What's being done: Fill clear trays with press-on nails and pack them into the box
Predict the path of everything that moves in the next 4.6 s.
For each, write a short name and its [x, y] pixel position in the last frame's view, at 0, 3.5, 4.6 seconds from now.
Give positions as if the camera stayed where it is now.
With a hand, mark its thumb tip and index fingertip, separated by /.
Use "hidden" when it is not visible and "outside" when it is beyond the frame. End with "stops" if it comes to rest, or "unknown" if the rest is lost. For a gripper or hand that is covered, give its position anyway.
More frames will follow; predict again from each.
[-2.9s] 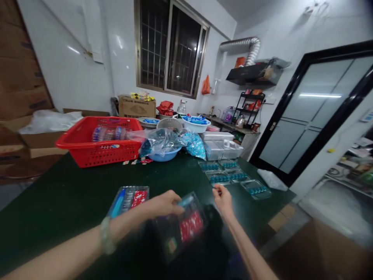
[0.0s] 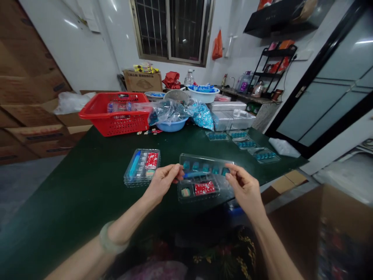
clear tray with blue pen and red packet: [143, 166] [173, 189] [192, 182]
clear lid with teal press-on nails: [205, 169] [173, 144] [173, 144]
left hand: [180, 166]/[183, 171] [172, 179]/[179, 169] [179, 158]/[179, 152]
right hand: [228, 175]/[227, 166] [213, 196]/[209, 190] [215, 141]/[215, 142]

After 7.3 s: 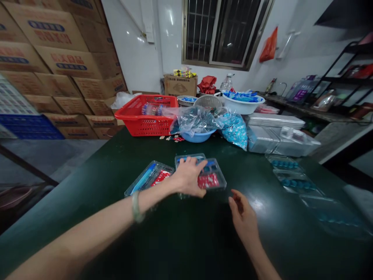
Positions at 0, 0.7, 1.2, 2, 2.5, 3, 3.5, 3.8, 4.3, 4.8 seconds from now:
clear tray with blue pen and red packet: [204, 177] [195, 164] stops
clear tray with blue pen and red packet: [149, 178] [155, 184] [159, 183] [213, 218] [212, 223] stops
clear lid with teal press-on nails: [205, 168] [194, 159] stops
clear lid with teal press-on nails: [297, 184] [297, 184] [297, 184] [299, 181] [251, 175] [199, 218] [226, 193] [240, 174] [219, 207] [212, 208]
left hand: [204, 192]/[208, 161] [169, 193]/[164, 166] [161, 198]/[166, 168] [211, 214]/[219, 195] [216, 197]/[210, 161] [184, 199]/[187, 177] [196, 189]/[196, 190] [203, 189]/[206, 189] [193, 202]/[193, 197] [194, 202]/[191, 202]
right hand: [232, 199]/[233, 191] [225, 204]/[225, 195] [211, 212]/[209, 203] [282, 179]/[286, 183] [263, 195]/[261, 197] [230, 265]/[225, 268] [256, 221]/[267, 196] [236, 203]/[241, 189] [238, 203]/[223, 192] [222, 199]/[215, 192]

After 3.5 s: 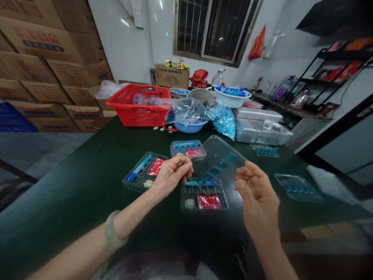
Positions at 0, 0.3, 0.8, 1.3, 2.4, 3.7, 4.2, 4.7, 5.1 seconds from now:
clear tray with blue pen and red packet: [204, 195] [204, 195] [204, 195] [204, 195] [201, 165] [189, 149] stops
clear tray with blue pen and red packet: [146, 171] [146, 171] [146, 171] [146, 171] [146, 171] [188, 197] [206, 186] [202, 193] [202, 193]
clear lid with teal press-on nails: [217, 165] [228, 151] [211, 178] [204, 184] [204, 157] [188, 143] stops
clear lid with teal press-on nails: [298, 188] [298, 188] [298, 188] [298, 188] [298, 188] [298, 188] [295, 183] [250, 161] [210, 172]
left hand: [192, 164]/[192, 167] [199, 163]/[201, 163] [190, 174]/[189, 172] [189, 180]/[186, 181] [199, 180]/[204, 152] [184, 216]/[197, 186] [199, 203]/[211, 183] [212, 178]/[211, 153] [199, 173]/[206, 153]
right hand: [239, 181]/[248, 165] [224, 172]/[228, 163] [226, 176]/[214, 169] [213, 178]/[206, 174] [233, 176]/[231, 171] [242, 179]/[239, 175] [286, 189]/[284, 193] [259, 185]/[258, 187] [231, 192]/[229, 197]

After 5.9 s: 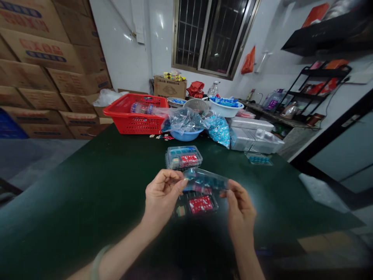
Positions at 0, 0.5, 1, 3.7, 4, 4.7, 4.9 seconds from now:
clear lid with teal press-on nails: [205, 182] [196, 186] [194, 193] [131, 180] stops
left hand: [187, 181]/[180, 181] [179, 192]/[173, 201] [177, 198]/[170, 209] [161, 139]/[158, 137] unknown
right hand: [229, 193]/[231, 182] [218, 184]/[217, 176] [212, 187]/[210, 181] [206, 189]/[205, 185] stops

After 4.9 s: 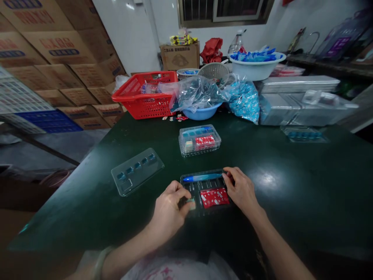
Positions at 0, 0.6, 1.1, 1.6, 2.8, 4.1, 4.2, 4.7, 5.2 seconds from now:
clear tray with blue pen and red packet: [206, 192] [206, 193] [211, 191] [213, 193] [204, 210] [218, 187] [214, 187] [210, 146] [197, 135]
clear lid with teal press-on nails: [138, 170] [142, 168] [210, 185] [216, 185] [199, 206] [213, 188] [208, 188] [204, 141] [193, 128]
left hand: [193, 202]/[193, 205] [146, 183]/[144, 157] [204, 221]/[205, 173] [216, 222]/[215, 177] [204, 198]/[199, 187] [220, 176]/[218, 165] [212, 169]/[212, 163] [183, 116]/[183, 117] unknown
right hand: [226, 174]/[223, 170] [226, 176]/[224, 171] [230, 173]/[225, 168] [233, 171]/[227, 168] [225, 176]/[224, 170] [239, 190]/[234, 187] [237, 191]/[231, 186] [218, 152]/[218, 155] [199, 137]/[201, 144]

